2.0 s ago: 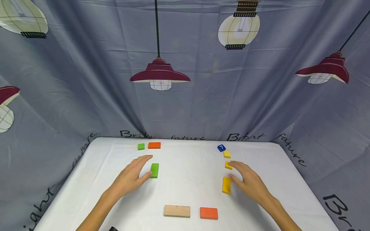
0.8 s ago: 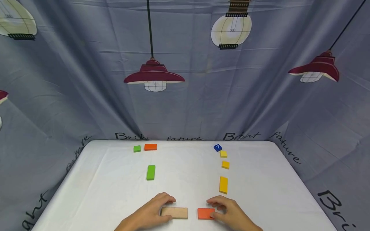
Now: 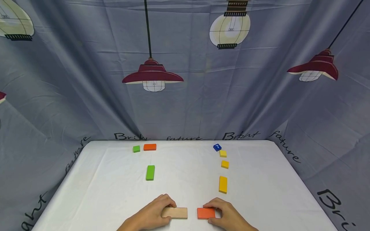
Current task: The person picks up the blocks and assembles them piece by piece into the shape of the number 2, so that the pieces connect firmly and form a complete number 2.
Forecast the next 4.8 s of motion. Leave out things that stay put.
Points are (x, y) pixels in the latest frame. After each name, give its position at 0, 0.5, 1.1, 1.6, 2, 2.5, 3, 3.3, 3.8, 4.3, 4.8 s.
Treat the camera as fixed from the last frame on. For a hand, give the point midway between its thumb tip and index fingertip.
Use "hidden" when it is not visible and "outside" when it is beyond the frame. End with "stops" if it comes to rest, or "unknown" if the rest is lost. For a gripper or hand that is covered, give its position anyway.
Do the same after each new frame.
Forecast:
long natural wood block: (175, 213) (174, 201) (174, 195) stops
orange rectangular block: (206, 213) (206, 213) (207, 213) (203, 204) (199, 197) (194, 194) stops
left hand: (176, 216) (175, 203) (175, 196) (176, 197) (176, 197) (176, 197) (175, 197) (176, 197) (176, 197) (176, 197) (175, 191)
right hand: (208, 216) (208, 217) (208, 217) (204, 206) (201, 198) (197, 195) (194, 196) (192, 196) (189, 196) stops

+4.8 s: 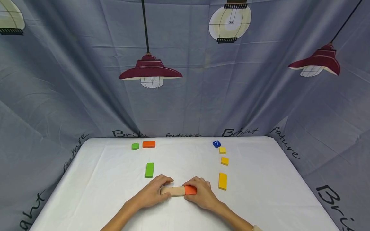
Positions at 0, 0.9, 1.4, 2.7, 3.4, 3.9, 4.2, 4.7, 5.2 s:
green rectangular block: (150, 170) (150, 169) (151, 171) (176, 178) (178, 178) stops
left hand: (174, 189) (153, 169) (154, 171) (180, 179) (181, 179) (182, 178) (181, 175) (181, 180) (181, 191)

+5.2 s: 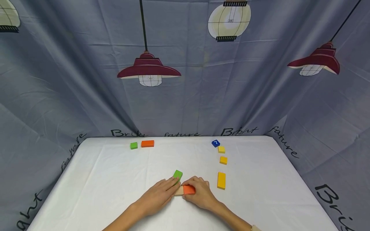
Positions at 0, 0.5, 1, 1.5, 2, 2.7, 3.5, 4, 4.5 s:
yellow rectangular block: (221, 180) (221, 180) (221, 180) (221, 180) (221, 180) (222, 180) (219, 178) (209, 172) (198, 167)
right hand: (185, 192) (185, 192) (195, 183) (218, 175) (226, 179) (226, 181) (222, 178) (213, 173) (202, 168)

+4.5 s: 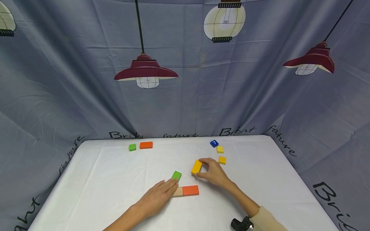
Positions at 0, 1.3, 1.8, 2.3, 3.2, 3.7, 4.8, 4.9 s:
yellow rectangular block: (197, 167) (183, 166) stops
right hand: (200, 168) (186, 167) (186, 168) (186, 167) (186, 166) (195, 164) (226, 160) (227, 160)

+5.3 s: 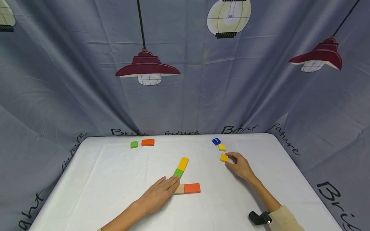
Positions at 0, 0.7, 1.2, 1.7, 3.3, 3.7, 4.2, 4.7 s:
small golden yellow square block: (224, 158) (223, 158) (217, 157) (209, 152) (188, 154) stops
right hand: (230, 159) (229, 160) (223, 158) (214, 153) (193, 155) stops

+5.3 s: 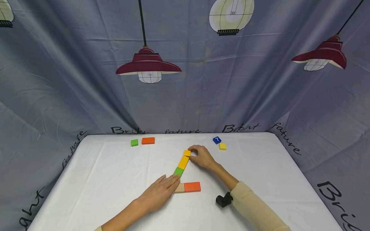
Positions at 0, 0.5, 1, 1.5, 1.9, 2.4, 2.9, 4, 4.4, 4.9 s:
small light yellow square block: (223, 146) (223, 146) (223, 146) (223, 146) (223, 146) (223, 146) (222, 146) (206, 141) (198, 142) (190, 144)
right hand: (192, 154) (193, 154) (207, 148) (227, 142) (229, 145) (228, 146) (227, 147) (211, 142) (203, 142) (195, 144)

